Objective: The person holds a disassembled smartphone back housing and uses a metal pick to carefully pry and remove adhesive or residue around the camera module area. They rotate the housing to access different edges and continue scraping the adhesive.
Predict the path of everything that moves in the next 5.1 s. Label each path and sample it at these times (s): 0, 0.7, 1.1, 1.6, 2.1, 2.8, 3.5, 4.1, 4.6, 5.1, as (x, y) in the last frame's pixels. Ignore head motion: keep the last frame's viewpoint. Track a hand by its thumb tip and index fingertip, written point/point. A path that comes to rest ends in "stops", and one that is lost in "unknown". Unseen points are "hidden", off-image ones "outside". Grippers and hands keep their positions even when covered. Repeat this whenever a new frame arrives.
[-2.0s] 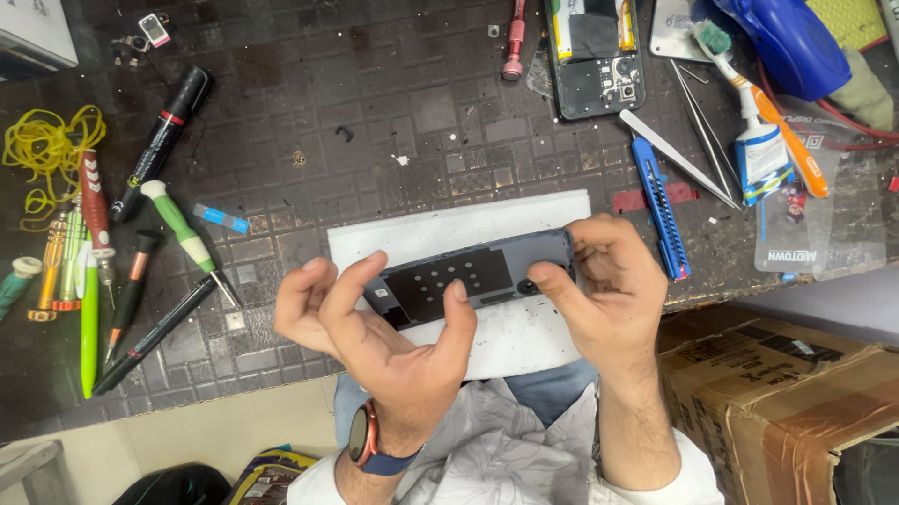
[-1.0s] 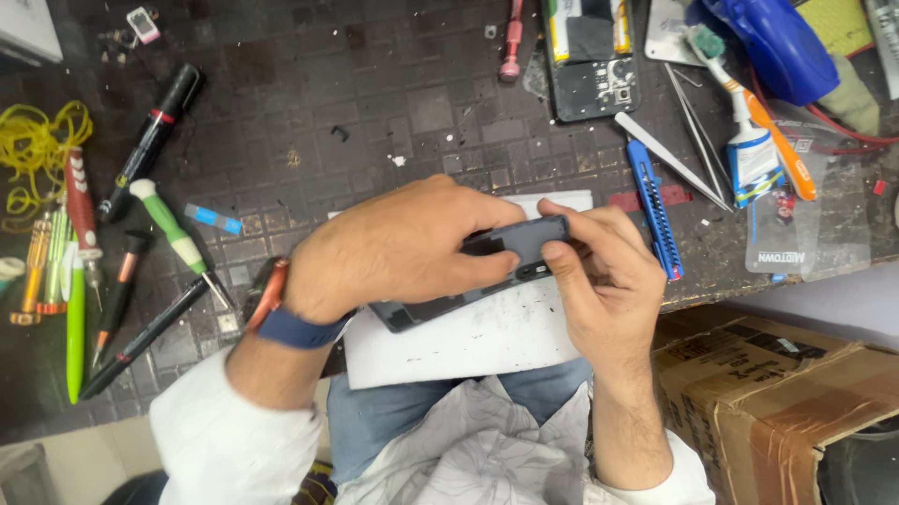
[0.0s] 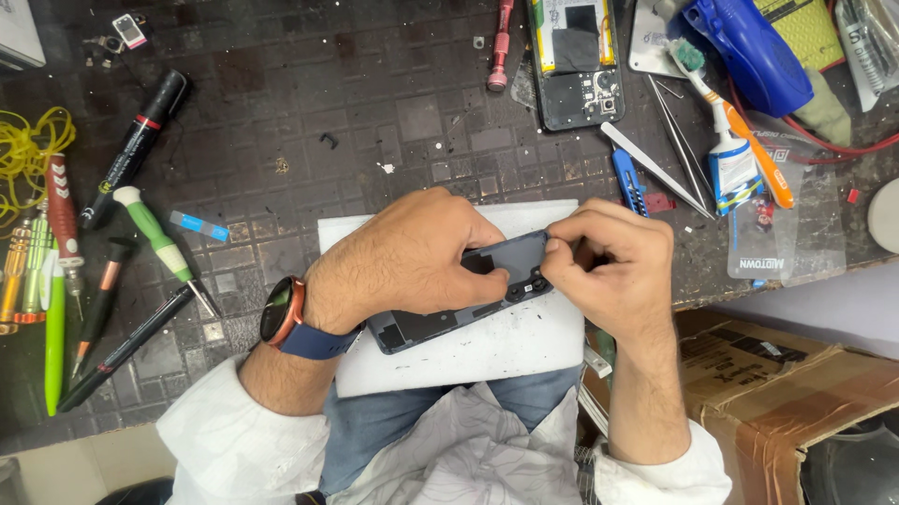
grey smartphone back housing: (461, 292) (463, 291) (464, 292) (461, 293) (454, 282) (470, 281) (452, 291) (455, 303) stops
flat silver tweezers: (656, 168) (656, 168) (656, 168) (656, 168) (672, 155) (548, 464) (672, 409) (625, 316) (610, 315) (586, 316)
left hand: (499, 283)/(470, 281) (498, 283)/(478, 280) (498, 285)/(475, 285) (508, 287)/(513, 231) (513, 251)/(521, 213) (522, 226)/(532, 180) (513, 255)/(532, 222) (504, 267)/(515, 239) (502, 267)/(513, 242) (499, 269)/(511, 247)
right hand: (553, 241)/(554, 234) (552, 244)/(558, 239) (564, 242)/(563, 235) (677, 207)/(689, 167) (710, 209)/(699, 178) (502, 438)/(515, 435) (596, 354)/(589, 321) (569, 277)/(594, 286) (560, 272)/(580, 286) (552, 271)/(571, 290)

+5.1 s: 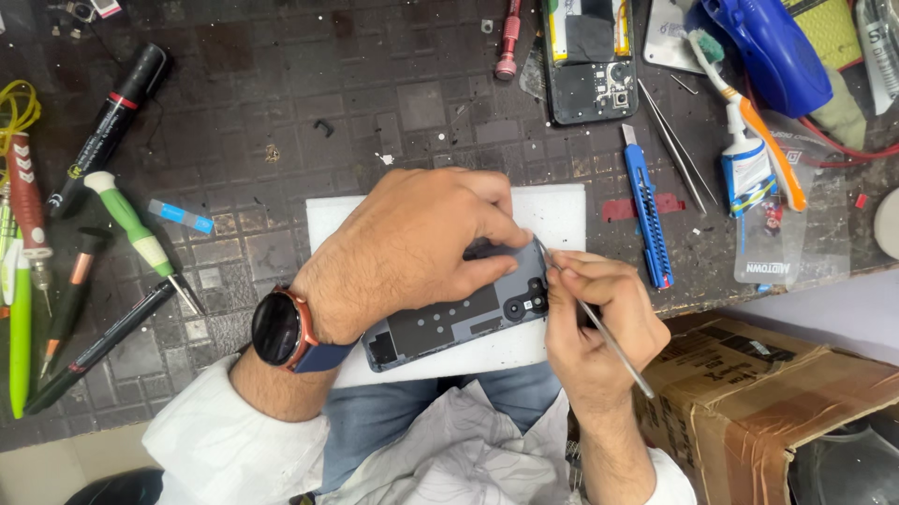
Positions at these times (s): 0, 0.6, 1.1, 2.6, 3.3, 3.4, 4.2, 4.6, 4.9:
flat silver tweezers: (596, 320) (609, 325) (616, 321) (601, 323) (598, 318) (598, 315) (727, 303) (569, 256) (552, 229)
left hand: (504, 267)/(516, 243) (506, 264)/(518, 240) (506, 260)/(519, 239) (509, 266)/(518, 240) (510, 266)/(519, 239) (510, 265)/(519, 239) (499, 317)/(517, 235) (500, 318)/(492, 241) (500, 319)/(506, 239)
right hand: (558, 269)/(578, 290) (560, 262)/(581, 286) (560, 263)/(582, 278) (553, 262)/(571, 286) (548, 257)/(569, 281) (548, 257)/(568, 278) (648, 268)/(629, 261) (539, 254)/(553, 240) (541, 240)/(562, 237)

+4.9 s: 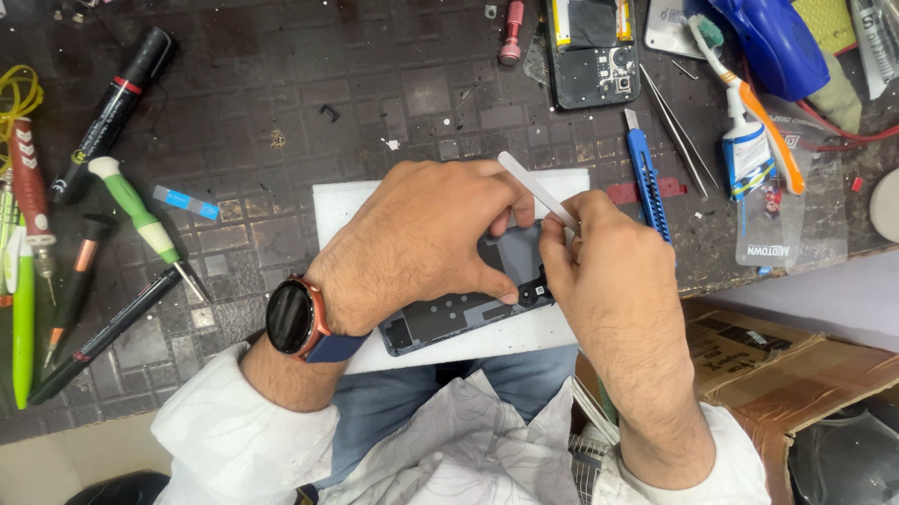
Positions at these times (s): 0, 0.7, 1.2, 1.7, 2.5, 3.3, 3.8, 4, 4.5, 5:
grey smartphone back housing: (471, 295) (470, 285) (471, 287) (487, 288) (565, 288) (560, 292) (562, 290) (560, 292) (567, 347) (564, 375)
flat silver tweezers: (560, 212) (612, 178) (603, 233) (597, 253) (633, 189) (619, 195) (625, 191) (621, 196) (599, 253) (591, 280)
white foam pad: (455, 271) (455, 271) (455, 271) (455, 271) (444, 279) (508, 378) stops
left hand: (510, 301)/(515, 223) (512, 302)/(544, 209) (530, 270)/(546, 190) (549, 260)/(534, 234) (555, 200)/(533, 217) (523, 223)/(530, 219) (535, 188)/(541, 188) (545, 203)/(539, 195) (535, 266)/(531, 253) (533, 309)/(524, 298)
right hand: (549, 223)/(569, 222) (605, 208)/(595, 216) (550, 280)/(599, 241) (540, 283)/(575, 270) (584, 217)/(584, 212) (572, 222)/(575, 213) (574, 218)/(577, 212) (573, 220)/(575, 212) (564, 280)/(561, 272) (559, 311)/(553, 302)

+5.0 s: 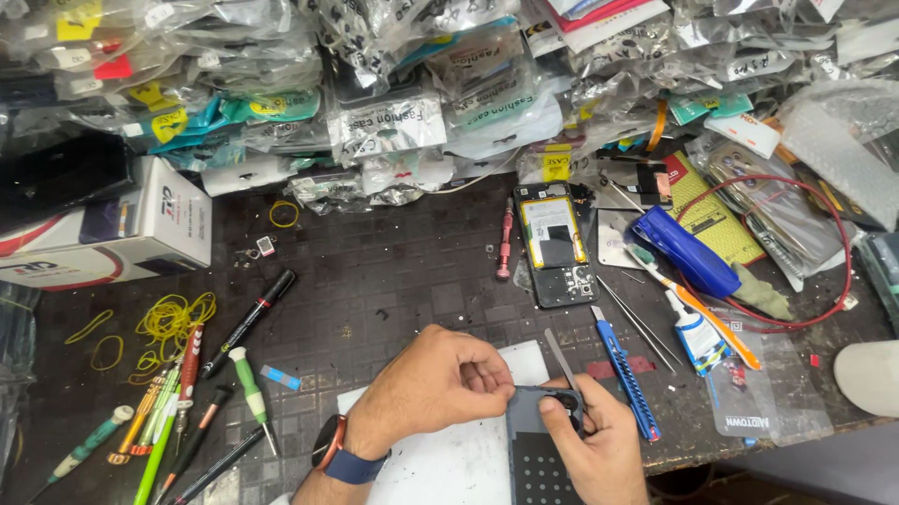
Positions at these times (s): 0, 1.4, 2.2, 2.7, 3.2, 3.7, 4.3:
grey smartphone back housing: (546, 460) (548, 423) (543, 412) (546, 401) stops
flat silver tweezers: (569, 376) (574, 326) (577, 321) (599, 304) (609, 306) (604, 310) (594, 312)
left hand: (508, 396)/(503, 388) (500, 350)/(484, 338) (496, 307)/(457, 325) (489, 354)/(464, 315) (502, 319)/(484, 299) (512, 328)/(480, 319) (521, 331)/(512, 324)
right hand: (544, 405)/(540, 397) (542, 353)/(540, 346) (546, 347)/(544, 342) (568, 334)/(563, 330) (574, 338)/(568, 334) (573, 338)/(569, 334) (563, 337)/(560, 334)

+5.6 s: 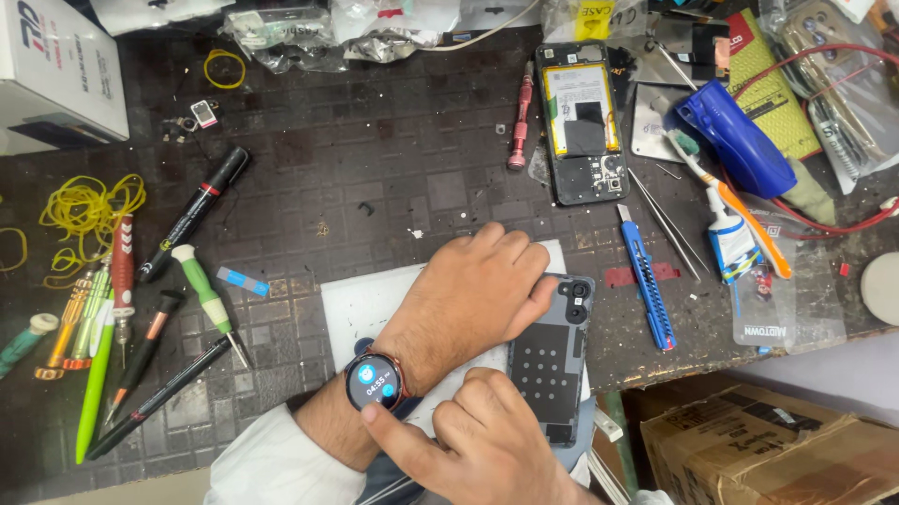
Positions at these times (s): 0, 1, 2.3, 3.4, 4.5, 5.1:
grey smartphone back housing: (549, 359) (550, 359) (467, 299) (504, 301) (491, 285) (516, 303)
flat silver tweezers: hidden hidden (575, 311) (627, 387) (627, 302) (642, 347)
white foam pad: (454, 351) (454, 351) (454, 351) (454, 351) (454, 351) (469, 331)
left hand: (550, 284)/(523, 277) (552, 286)/(526, 277) (430, 176)/(425, 215) (486, 210)/(481, 221) (450, 180)/(456, 203) (499, 217)/(494, 234)
right hand: (406, 434)/(370, 407) (407, 443)/(373, 403) (555, 329)/(549, 312) (575, 389)/(611, 371) (588, 314)/(593, 307) (602, 329)/(621, 307)

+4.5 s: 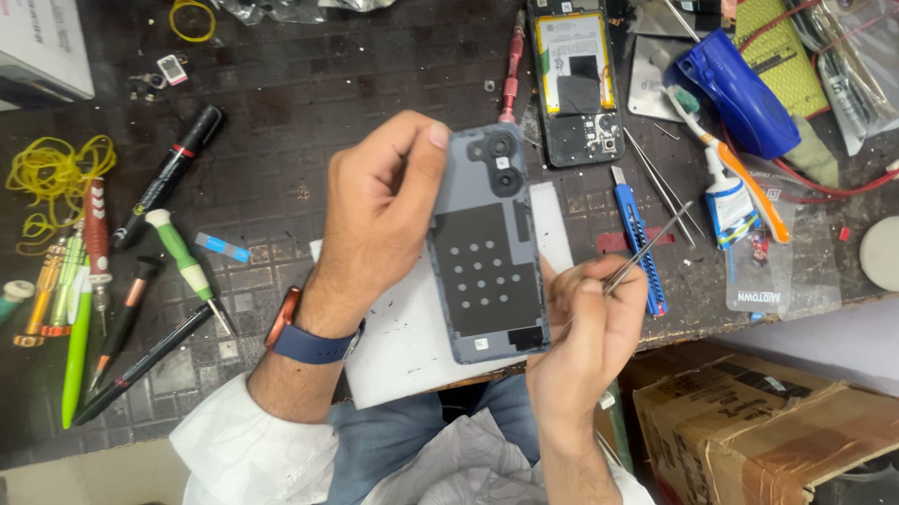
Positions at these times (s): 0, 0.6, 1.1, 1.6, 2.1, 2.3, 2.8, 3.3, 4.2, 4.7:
grey smartphone back housing: (486, 248) (512, 267) (512, 272) (510, 281) (513, 285) (513, 285) (507, 276) (495, 301) stops
flat silver tweezers: (628, 265) (642, 312) (594, 269) (577, 266) (577, 261) (588, 258) (683, 290) (682, 315) (595, 465) (598, 468)
left hand: (441, 131)/(449, 158) (496, 173)/(489, 193) (544, 255)/(532, 242) (543, 265)/(531, 244) (543, 269)/(529, 249) (539, 269)/(520, 255) (535, 261)/(531, 168) (528, 268)/(502, 208) (520, 274)/(496, 210) (519, 274)/(491, 206)
right hand: (586, 278)/(592, 270) (601, 293)/(622, 271) (556, 272)/(558, 267) (554, 278)/(560, 285) (556, 282)/(560, 291) (565, 281)/(570, 286) (658, 301)/(619, 289) (618, 291)/(634, 279) (560, 387)/(564, 394) (558, 391)/(567, 403)

